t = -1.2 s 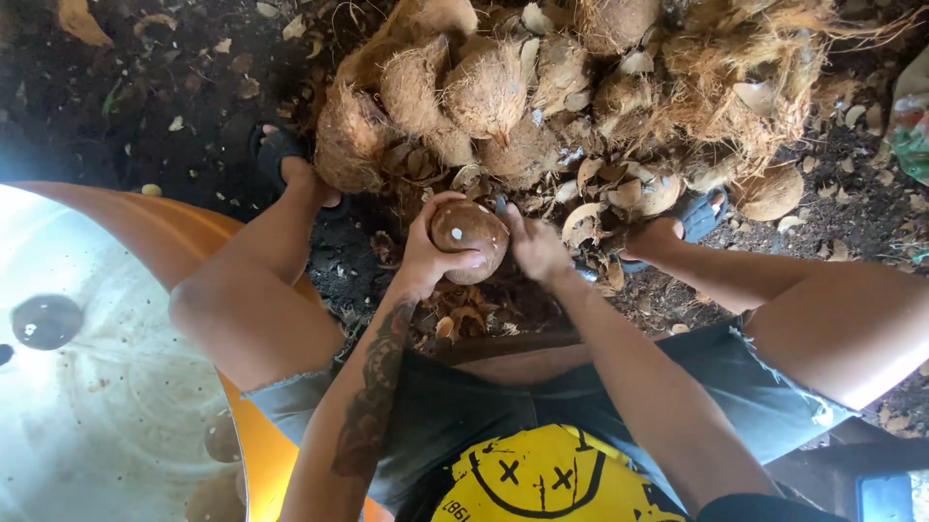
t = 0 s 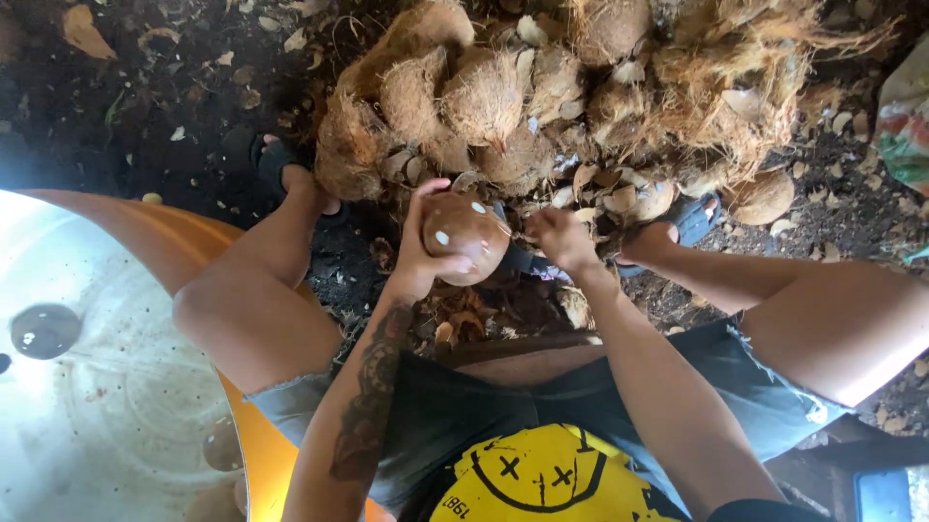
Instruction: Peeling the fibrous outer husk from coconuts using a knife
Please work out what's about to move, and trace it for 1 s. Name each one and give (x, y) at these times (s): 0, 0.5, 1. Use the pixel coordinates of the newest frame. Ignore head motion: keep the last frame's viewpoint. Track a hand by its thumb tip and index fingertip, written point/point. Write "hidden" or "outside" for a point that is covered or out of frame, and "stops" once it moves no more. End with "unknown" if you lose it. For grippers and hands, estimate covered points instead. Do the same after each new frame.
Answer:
round brown peeled coconut: (464, 238) (443, 217) (52, 350)
left hand: (475, 261)/(446, 182) (400, 185)/(422, 181) outside
right hand: (524, 221)/(519, 227) (471, 223)/(479, 205) (104, 400)/(15, 312)

